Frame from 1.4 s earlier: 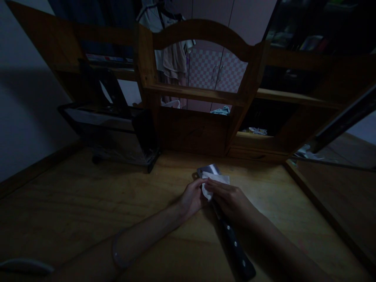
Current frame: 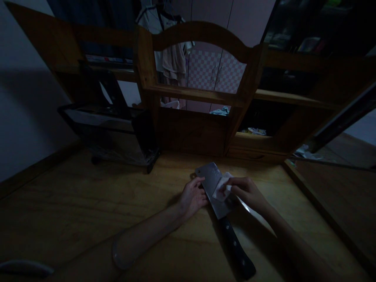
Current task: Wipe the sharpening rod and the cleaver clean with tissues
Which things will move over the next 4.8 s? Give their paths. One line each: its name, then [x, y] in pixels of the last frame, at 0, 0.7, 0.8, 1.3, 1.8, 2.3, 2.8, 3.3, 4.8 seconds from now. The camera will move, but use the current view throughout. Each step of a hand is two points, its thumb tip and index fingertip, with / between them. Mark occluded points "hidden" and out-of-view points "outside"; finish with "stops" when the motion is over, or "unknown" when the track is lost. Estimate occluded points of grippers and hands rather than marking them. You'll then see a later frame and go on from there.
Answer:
white tissue: [222, 186] [212, 184] [211, 187] [214, 193] [233, 183] [225, 181] [236, 172] [237, 171] [225, 178]
left hand: [204, 179]/[211, 180] [205, 179]/[213, 180] [205, 180]/[214, 181] [205, 180]/[212, 180] [206, 181]/[212, 183] [208, 182]/[212, 184] [211, 185]/[213, 179] stops
right hand: [229, 187]/[224, 193] [217, 194]/[205, 190] [217, 197]/[204, 194] [224, 197]/[216, 201] [238, 176]/[238, 183] [228, 178]/[221, 174] [243, 171]/[242, 174] [245, 170]/[243, 173] [223, 180]/[220, 177]

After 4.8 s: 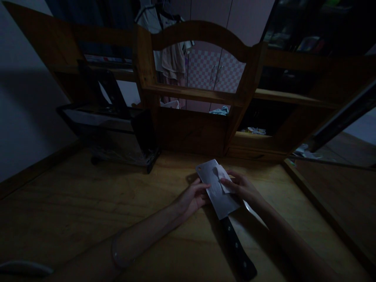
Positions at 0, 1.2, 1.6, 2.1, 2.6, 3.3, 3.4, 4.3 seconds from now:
black-handled steel cleaver: [224, 206] [219, 202] [214, 200] [215, 189] [216, 197] [214, 200] [215, 203] [216, 197]
white tissue: [224, 178] [225, 176] [210, 185] [217, 198] [233, 181] [211, 186] [212, 193] [232, 177]
left hand: [211, 185]/[212, 177] [208, 181]/[213, 178] [204, 175]/[211, 174] stops
right hand: [222, 179]/[220, 177] [226, 178]/[220, 167] [215, 195]/[205, 180] [223, 199]/[217, 204] [236, 176]/[234, 182] [216, 191]/[211, 192] [217, 191]/[216, 199] [237, 171]/[238, 181]

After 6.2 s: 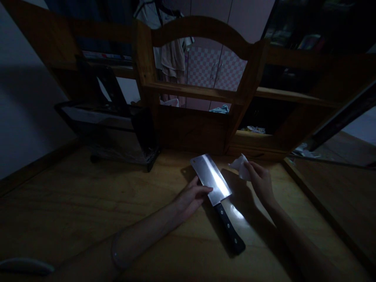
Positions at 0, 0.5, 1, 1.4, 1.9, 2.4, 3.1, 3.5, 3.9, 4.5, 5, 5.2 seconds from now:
black-handled steel cleaver: [217, 195] [217, 195] [217, 196] [220, 201] [223, 210] [221, 212] stops
white tissue: [240, 166] [238, 168] [236, 168] [237, 165] [216, 174] [212, 175] [219, 167] [228, 162] [215, 173] [212, 172] [219, 169] [217, 170]
left hand: [212, 190]/[211, 176] [213, 187]/[212, 175] [209, 179]/[211, 177] [214, 187]/[215, 182] [222, 201]/[222, 190] [223, 201]/[223, 183] [223, 205]/[223, 193] [222, 201]/[222, 189] [220, 202]/[221, 185] [223, 202]/[222, 186] [222, 203]/[223, 192] [222, 204]/[223, 193]
right hand: [246, 163]/[241, 167] [242, 166]/[237, 169] [241, 166]/[236, 170] [243, 165]/[237, 168] [222, 179]/[215, 169] [214, 191]/[205, 177] [222, 176]/[215, 164] [232, 170]/[230, 157] [217, 190]/[206, 178] [214, 187]/[204, 174] [224, 177]/[218, 164] [222, 179]/[215, 166]

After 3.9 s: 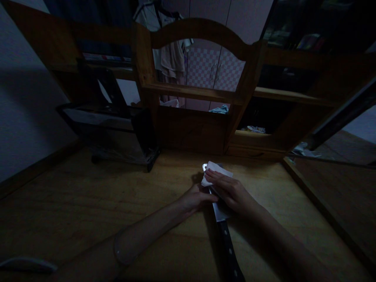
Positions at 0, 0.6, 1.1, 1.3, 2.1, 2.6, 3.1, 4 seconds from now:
white tissue: [214, 172] [211, 172] [218, 169] [216, 169] [212, 173] [218, 166] [214, 168] [218, 180]
left hand: [220, 201]/[220, 185] [222, 201]/[222, 185] [221, 203]/[222, 191] [222, 203]/[222, 192] [220, 200]/[219, 183] [217, 196]/[218, 186] [217, 193]/[219, 185] [204, 173]/[215, 177]
right hand: [216, 190]/[205, 177] [213, 186]/[203, 173] [224, 177]/[218, 164] [222, 179]/[214, 166] [212, 188]/[202, 175] [221, 181]/[209, 169] [224, 179]/[215, 165] [222, 192]/[213, 190]

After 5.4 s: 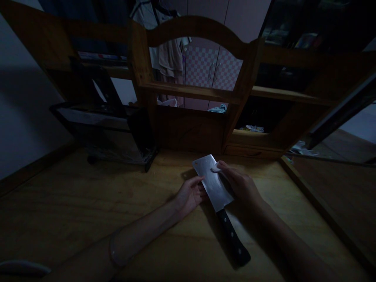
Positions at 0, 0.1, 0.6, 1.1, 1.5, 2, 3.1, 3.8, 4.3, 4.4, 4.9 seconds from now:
black-handled steel cleaver: [219, 199] [219, 199] [215, 197] [213, 196] [211, 195] [211, 192] [211, 192] stops
white tissue: [216, 168] [218, 166] [216, 170] [210, 173] [210, 176] [215, 168] [211, 171] [204, 184] [209, 174] [208, 175] [206, 176]
left hand: [204, 179]/[208, 180] [204, 178]/[208, 179] [202, 177]/[207, 176] [202, 178]/[207, 176] [200, 174]/[206, 172] [198, 173]/[203, 171] [198, 173]/[203, 171] [200, 173]/[207, 173] [198, 173]/[204, 171] stops
right hand: [227, 176]/[218, 166] [228, 176]/[219, 165] [219, 183]/[208, 175] [218, 186]/[207, 177] [213, 191]/[202, 185] [224, 175]/[217, 166] [220, 179]/[212, 171] [210, 196]/[197, 189] [213, 190]/[203, 181] [213, 188]/[204, 179] [215, 185]/[206, 175]

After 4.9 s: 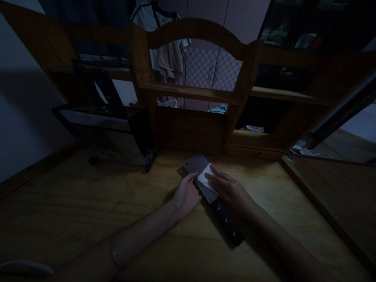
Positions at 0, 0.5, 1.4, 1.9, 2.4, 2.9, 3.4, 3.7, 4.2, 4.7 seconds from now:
black-handled steel cleaver: [211, 195] [212, 193] [210, 199] [212, 194] [212, 193] [213, 203] [212, 194] [212, 192] [213, 202] [211, 199]
white tissue: [207, 176] [214, 170] [204, 183] [210, 172] [217, 171] [203, 188] [209, 175] [215, 169] [202, 187] [207, 181]
right hand: [215, 185]/[207, 175] [221, 179]/[214, 169] [211, 195]/[201, 185] [217, 184]/[209, 175] [223, 179]/[216, 169] [212, 198]/[200, 190] [218, 186]/[209, 176] [222, 179]/[216, 170] [211, 199]/[199, 189] [214, 193]/[204, 184]

